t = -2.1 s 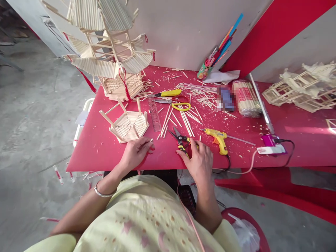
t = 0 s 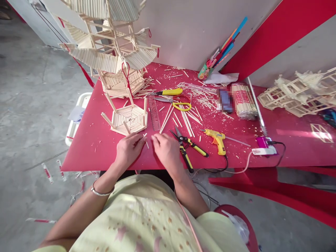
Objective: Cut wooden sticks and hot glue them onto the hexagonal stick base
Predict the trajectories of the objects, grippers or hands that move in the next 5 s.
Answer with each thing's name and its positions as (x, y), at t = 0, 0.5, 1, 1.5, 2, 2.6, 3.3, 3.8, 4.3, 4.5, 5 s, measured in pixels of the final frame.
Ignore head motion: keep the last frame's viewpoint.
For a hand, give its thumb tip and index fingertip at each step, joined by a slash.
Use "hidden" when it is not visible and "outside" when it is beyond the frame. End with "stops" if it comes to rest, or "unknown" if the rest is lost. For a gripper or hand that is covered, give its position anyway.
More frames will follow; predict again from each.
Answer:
yellow and black snips: (185, 144) (185, 144) (185, 144) (185, 144) (184, 146) (183, 162) (171, 159) (174, 163) (175, 158) (173, 157) (173, 159)
long wooden stick: (166, 119) (166, 122) (155, 122) (170, 136) (165, 132) (168, 127) (172, 128) (183, 134) (183, 131) (181, 130) (181, 133)
short wooden stick piece: (144, 136) (145, 139) hidden hidden hidden hidden hidden hidden hidden hidden (158, 154)
left hand: (145, 138)/(145, 140) (147, 141)/(147, 144) (158, 144)/(157, 146) (159, 144)/(159, 147) (160, 145)/(159, 146) (160, 145)/(158, 145) (160, 145)/(158, 148) (159, 150)/(161, 153) (163, 150)/(162, 153) (161, 148)/(158, 154) (159, 153)/(158, 156)
right hand: (153, 137)/(153, 139) (160, 144)/(157, 143) (159, 148)/(157, 145) (159, 142)/(156, 141) (180, 162)/(194, 144) (190, 176)/(190, 158) (177, 168)/(181, 151) (179, 174)/(175, 154) (178, 170)/(177, 150) (176, 169)/(175, 147) (177, 169)/(174, 149)

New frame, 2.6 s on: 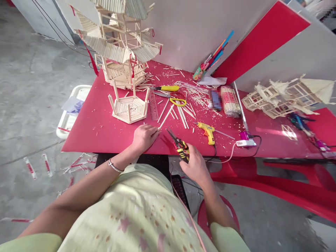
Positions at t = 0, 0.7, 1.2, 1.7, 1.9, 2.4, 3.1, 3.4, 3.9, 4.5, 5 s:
yellow and black snips: (180, 146) (169, 142) (173, 142) (174, 140) (172, 138) (172, 139) (171, 139) (174, 138) (172, 138) (171, 144) (179, 137)
long wooden stick: (166, 118) (170, 118) (180, 120) (181, 118) (179, 117) (179, 119) (179, 120) (176, 119) (173, 122) (173, 124) (172, 127)
short wooden stick piece: hidden hidden hidden hidden hidden (159, 134) (157, 130) (157, 129) (150, 127) (155, 127) (161, 131)
left hand: (159, 131)/(157, 133) (159, 132)/(157, 136) (160, 132)/(161, 136) (163, 131)/(162, 136) (162, 130)/(159, 136) (161, 133)/(159, 137) (161, 132)/(159, 137) (160, 130)/(155, 138) (147, 128)/(147, 129) (160, 132)/(157, 135) (165, 135)/(163, 137)
right hand: (184, 160)/(185, 144) (173, 152)/(177, 138) (175, 156)/(173, 139) (175, 153)/(174, 136) (173, 152)/(173, 133) (174, 152)/(172, 135) (175, 153)/(171, 134) (178, 156)/(173, 134) (176, 162)/(163, 150) (175, 160)/(167, 148) (183, 152)/(183, 134)

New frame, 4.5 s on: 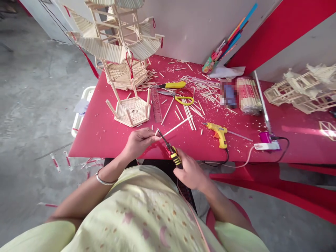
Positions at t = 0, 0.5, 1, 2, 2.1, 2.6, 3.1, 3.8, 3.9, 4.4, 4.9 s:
yellow and black snips: (173, 153) (182, 144) (174, 145) (173, 148) (173, 149) (173, 147) (176, 146) (175, 148) (176, 148) (176, 147) (174, 155)
long wooden stick: (176, 127) (177, 129) (166, 131) (166, 130) (167, 131) (168, 132) (173, 131) (175, 133) (176, 133) (175, 131) (173, 129)
short wooden stick piece: (156, 133) (163, 136) hidden hidden hidden hidden hidden (161, 137) (160, 136) (156, 134) (152, 132)
left hand: (160, 139)/(159, 141) (168, 140)/(166, 142) (165, 139)/(166, 140) (162, 139)/(159, 143) (161, 139)/(158, 144) (162, 139)/(160, 143) (162, 138)/(165, 137) (163, 140)/(162, 144) (163, 140)/(164, 143) (163, 140)/(164, 143) (153, 135)/(154, 138)
right hand: (179, 167)/(170, 153) (188, 158)/(189, 139) (181, 158)/(183, 140) (179, 163)/(184, 143) (178, 164)/(184, 144) (177, 164)/(184, 143) (179, 162)/(182, 142) (180, 163)/(178, 141) (180, 164)/(178, 140) (181, 163)/(179, 139) (180, 179)/(167, 163)

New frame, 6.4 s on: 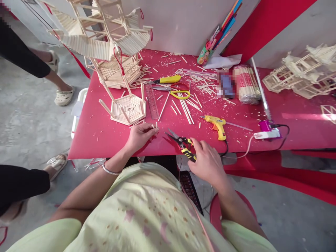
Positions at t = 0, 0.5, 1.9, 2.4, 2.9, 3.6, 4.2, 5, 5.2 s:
yellow and black snips: (183, 145) (177, 143) (188, 128) (188, 131) (185, 132) (175, 136) (168, 132) (168, 135) (170, 138)
long wooden stick: (156, 126) (160, 129) (161, 132) stops
long wooden stick: (164, 106) (164, 106) (164, 106) (168, 96) (167, 98) (161, 113) (155, 112) (154, 116) (157, 117)
left hand: (159, 129)/(157, 133) (159, 133)/(160, 133) (162, 120)/(157, 126) (168, 112)/(167, 110) (161, 116)/(163, 116) (154, 133)/(150, 138) (155, 134)/(155, 136) (156, 137)/(158, 139) (156, 137)/(159, 138)
right hand: (192, 157)/(192, 138) (185, 155)/(186, 136) (193, 140)/(198, 125) (193, 143)/(199, 127) (189, 146)/(194, 128) (179, 150)/(179, 132) (172, 144)/(175, 129) (172, 146)/(174, 130) (174, 149)/(176, 133)

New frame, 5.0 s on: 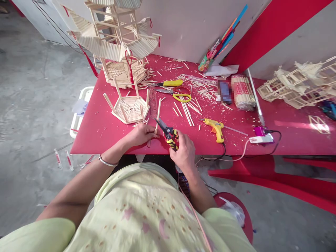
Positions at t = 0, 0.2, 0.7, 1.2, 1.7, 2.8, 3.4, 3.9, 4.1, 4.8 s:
yellow and black snips: (170, 135) (171, 138) (170, 144) (169, 143) (168, 142) (175, 140) (178, 142) (171, 142) (169, 143) (178, 145)
long wooden stick: (158, 115) (160, 117) (164, 116) (166, 116) (167, 116) (180, 116) (179, 116) (172, 118) stops
short wooden stick piece: hidden hidden hidden hidden hidden (159, 130) (159, 127) (148, 120) (150, 118) hidden
left hand: (158, 136)/(160, 138) (159, 136)/(161, 137) (158, 135)/(159, 140) (158, 135)/(160, 138) (159, 135)/(160, 138) (159, 132)/(163, 133) (159, 131)/(163, 132) (149, 126)/(150, 127) (146, 124)/(146, 122) (167, 127)/(167, 125)
right hand: (173, 146)/(176, 131) (175, 148)/(178, 133) (176, 158)/(180, 139) (174, 157)/(178, 138) (175, 155)/(177, 137) (178, 154)/(175, 134) (182, 157)/(174, 140) (175, 158)/(165, 149) (174, 160)/(168, 154) (186, 157)/(183, 140)

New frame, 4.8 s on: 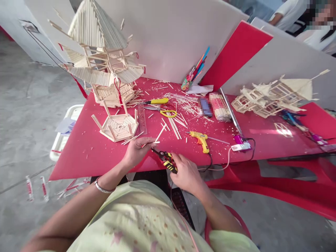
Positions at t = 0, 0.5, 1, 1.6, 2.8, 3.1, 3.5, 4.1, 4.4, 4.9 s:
yellow and black snips: (166, 160) (167, 144) (170, 147) (170, 147) (170, 147) (168, 147) (171, 148) (170, 150) (166, 160) (155, 158)
long wooden stick: (160, 134) (154, 141) (143, 133) (144, 144) (146, 140) (146, 141) (146, 142) (147, 139) stops
left hand: (154, 143)/(154, 141) (149, 149)/(151, 152) (136, 143)/(138, 145) (142, 149)/(144, 152) (141, 150)/(143, 153) (144, 150)/(144, 152) (143, 150)/(144, 152) (143, 150)/(144, 151) (143, 150)/(143, 153) (142, 150)/(143, 154)
right hand: (175, 172)/(171, 154) (163, 150)/(169, 139) (148, 146)/(145, 141) (139, 148)/(138, 147) (140, 147)/(139, 145) (163, 153)/(170, 143) (171, 157)/(179, 147) (174, 161)/(179, 149) (170, 175)/(171, 161) (160, 173)/(165, 155)

